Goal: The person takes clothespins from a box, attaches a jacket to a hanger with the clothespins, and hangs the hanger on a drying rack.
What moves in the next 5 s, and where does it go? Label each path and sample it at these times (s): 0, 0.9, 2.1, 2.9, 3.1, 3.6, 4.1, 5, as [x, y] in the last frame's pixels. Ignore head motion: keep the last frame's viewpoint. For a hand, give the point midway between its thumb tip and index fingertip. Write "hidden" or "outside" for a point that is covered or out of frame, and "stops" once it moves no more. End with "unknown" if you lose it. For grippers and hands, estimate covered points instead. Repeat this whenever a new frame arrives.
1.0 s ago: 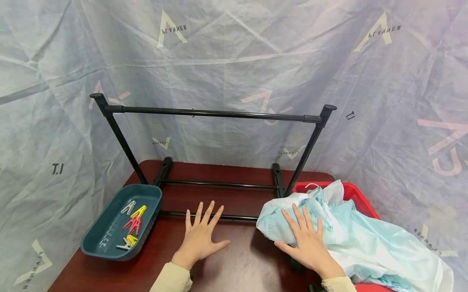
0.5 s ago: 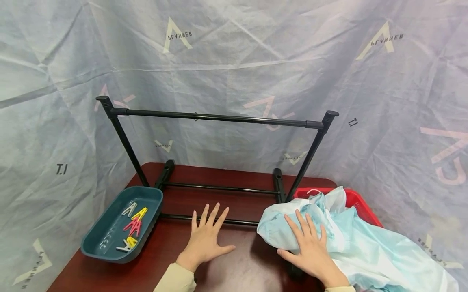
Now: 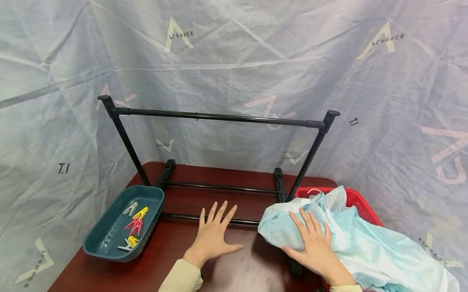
left hand: [240, 226] [250, 226] [268, 226] [278, 232] [280, 234] [282, 231] [283, 231] [288, 233]
right hand: [286, 230] [300, 228] [317, 231] [325, 232] [326, 233] [325, 233] [329, 233] [341, 231]

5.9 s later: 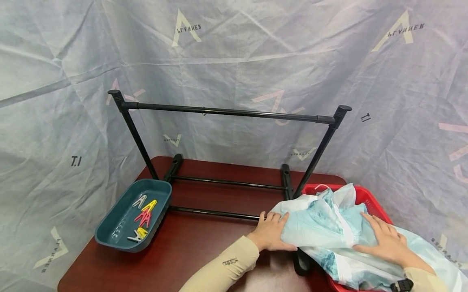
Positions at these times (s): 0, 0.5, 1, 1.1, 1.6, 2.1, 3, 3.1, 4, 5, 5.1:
right hand: [360, 227] [362, 226] [363, 226] [363, 226] [364, 224] [365, 223] [367, 224] [367, 224] [369, 223] [375, 216] [376, 217]

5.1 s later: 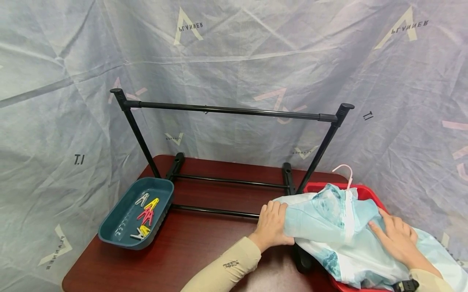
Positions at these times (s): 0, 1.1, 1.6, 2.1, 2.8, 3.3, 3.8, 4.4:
left hand: [290, 223] [289, 224] [289, 223] [289, 222] [289, 220] [293, 220] [293, 218] [297, 215]
right hand: [378, 215] [381, 219] [382, 223] [388, 220] [392, 220] stops

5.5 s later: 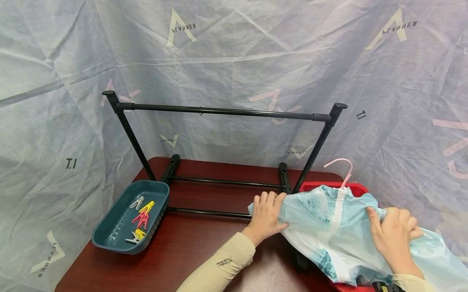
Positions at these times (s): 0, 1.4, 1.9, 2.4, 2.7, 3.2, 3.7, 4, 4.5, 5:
light blue and white jacket on a pink hanger: [339, 232] [332, 232] [332, 232] [331, 231] stops
left hand: [288, 210] [281, 209] [281, 209] [279, 210] stops
right hand: [379, 214] [375, 211] [377, 214] [377, 217] [378, 220] [374, 225] [375, 230] [377, 231] [383, 232] [389, 232]

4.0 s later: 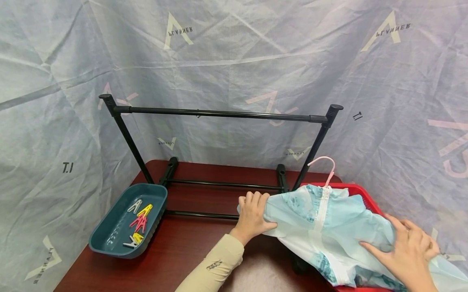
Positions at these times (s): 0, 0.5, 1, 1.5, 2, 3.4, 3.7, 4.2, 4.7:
left hand: [274, 211] [273, 212] [273, 211] [272, 211] [266, 211] [231, 207] [223, 205] [210, 200] [198, 197]
right hand: [374, 232] [379, 232] [385, 233] [384, 233] [385, 234] [389, 235] stops

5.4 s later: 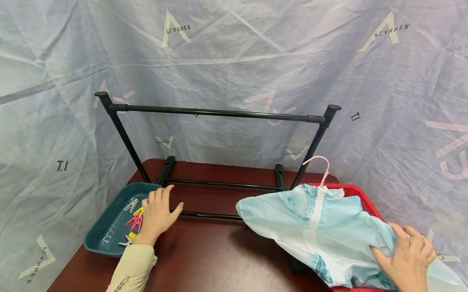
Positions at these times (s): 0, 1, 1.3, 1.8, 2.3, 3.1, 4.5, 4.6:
left hand: [178, 195] [158, 191] [155, 190] [149, 190] [146, 190] [145, 193] [142, 204] [142, 204]

